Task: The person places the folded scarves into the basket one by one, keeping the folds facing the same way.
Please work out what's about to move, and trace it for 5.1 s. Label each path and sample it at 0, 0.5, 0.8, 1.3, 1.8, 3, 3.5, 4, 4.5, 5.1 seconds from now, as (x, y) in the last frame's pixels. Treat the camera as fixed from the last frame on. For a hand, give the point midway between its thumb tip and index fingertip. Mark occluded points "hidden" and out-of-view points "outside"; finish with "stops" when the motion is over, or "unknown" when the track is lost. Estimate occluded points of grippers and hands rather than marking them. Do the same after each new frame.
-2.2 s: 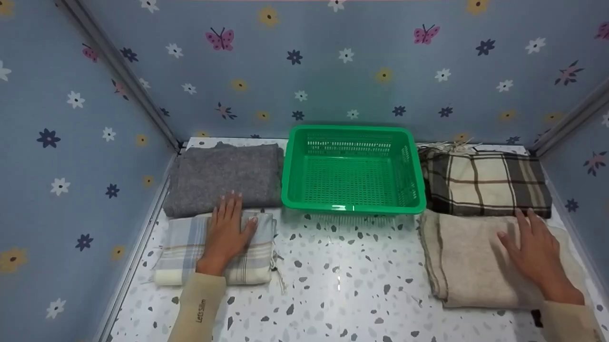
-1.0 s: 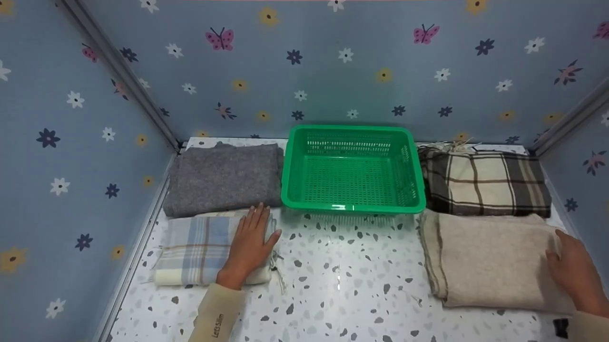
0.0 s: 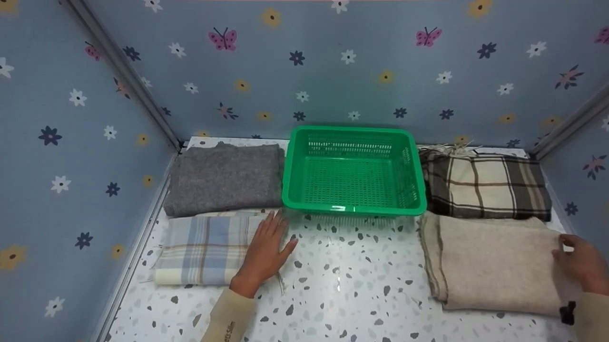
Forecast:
folded beige scarf: (498, 264) (498, 264) (498, 264) (494, 264) hidden (487, 266) (483, 266) (482, 268) (478, 269) (473, 272)
left hand: (285, 225) (298, 229) (301, 231) (309, 232) (325, 235) (351, 241) (361, 241) (374, 247) (380, 250) (383, 251)
right hand: (554, 239) (547, 239) (546, 240) (542, 242) unknown

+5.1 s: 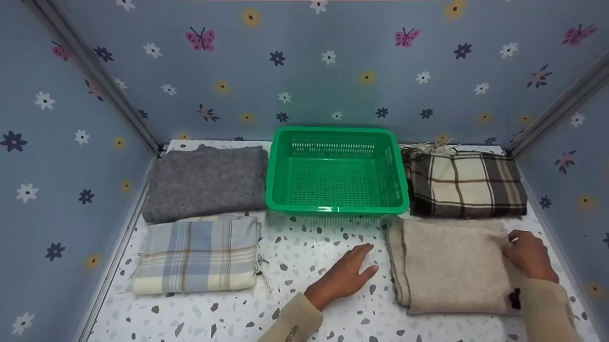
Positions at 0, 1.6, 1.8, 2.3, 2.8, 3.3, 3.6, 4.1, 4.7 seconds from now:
folded beige scarf: (455, 267) (440, 274) (438, 274) (431, 277) (425, 280) (418, 281) (415, 282) (410, 283) (405, 283)
left hand: (367, 250) (358, 241) (357, 241) (357, 241) (356, 241) (352, 240) (351, 240) (347, 239) (345, 239)
right hand: (503, 239) (484, 245) (483, 245) (476, 247) (469, 248) (463, 249) (458, 250) (452, 251) (446, 251)

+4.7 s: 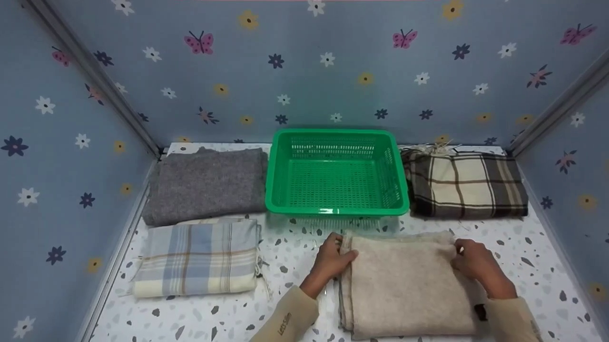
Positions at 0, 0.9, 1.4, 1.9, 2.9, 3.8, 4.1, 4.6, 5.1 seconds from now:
folded beige scarf: (405, 285) (401, 288) (398, 287) (398, 287) (397, 287) (389, 289) (380, 287) (371, 285) (364, 283)
left hand: (345, 241) (336, 244) (330, 242) (335, 244) (334, 243) (331, 240) (321, 238) (309, 236) (302, 234)
right hand: (447, 252) (439, 255) (439, 250) (433, 241) (432, 244) (420, 244) (417, 244) (409, 242) (403, 241)

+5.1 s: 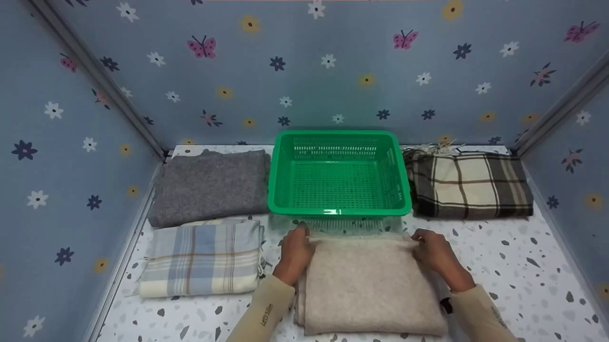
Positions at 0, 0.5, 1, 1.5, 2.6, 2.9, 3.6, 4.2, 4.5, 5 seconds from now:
folded beige scarf: (366, 284) (360, 282) (355, 280) (354, 280) (354, 281) (354, 281) (346, 277) stops
left hand: (305, 235) (297, 234) (293, 233) (292, 227) (297, 232) (296, 232) (283, 230) (288, 229) stops
right hand: (406, 242) (400, 239) (396, 238) (396, 237) (393, 238) (392, 238) (383, 233) (386, 235) (385, 235) (390, 237)

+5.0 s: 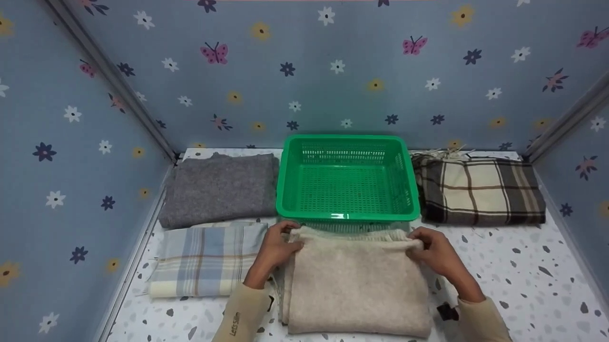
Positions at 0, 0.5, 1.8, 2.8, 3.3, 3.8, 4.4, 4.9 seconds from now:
folded beige scarf: (355, 281) (355, 277) (358, 242) (358, 218) (358, 208) (357, 199) (355, 192) (355, 184)
left hand: (295, 230) (291, 229) (284, 208) (279, 184) (277, 173) (277, 161) (275, 151) (276, 143)
right hand: (398, 242) (403, 242) (420, 222) (423, 201) (424, 188) (425, 177) (421, 164) (421, 154)

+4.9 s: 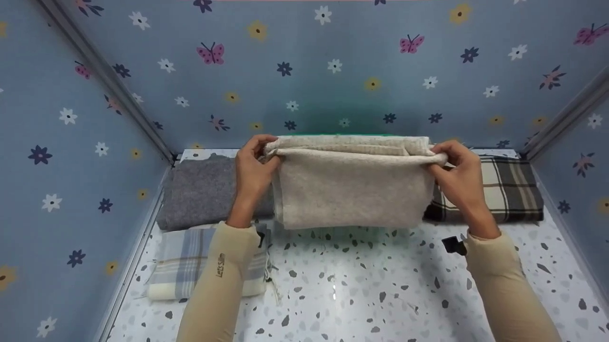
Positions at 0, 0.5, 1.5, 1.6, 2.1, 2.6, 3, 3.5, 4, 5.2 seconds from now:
left hand: (273, 143) (270, 140) (277, 155) (278, 158) (281, 159) (276, 162) (280, 165) (283, 173) (293, 184) (327, 222)
right hand: (419, 153) (419, 149) (405, 162) (404, 163) (398, 162) (405, 162) (415, 164) (446, 179) (489, 190) (526, 205)

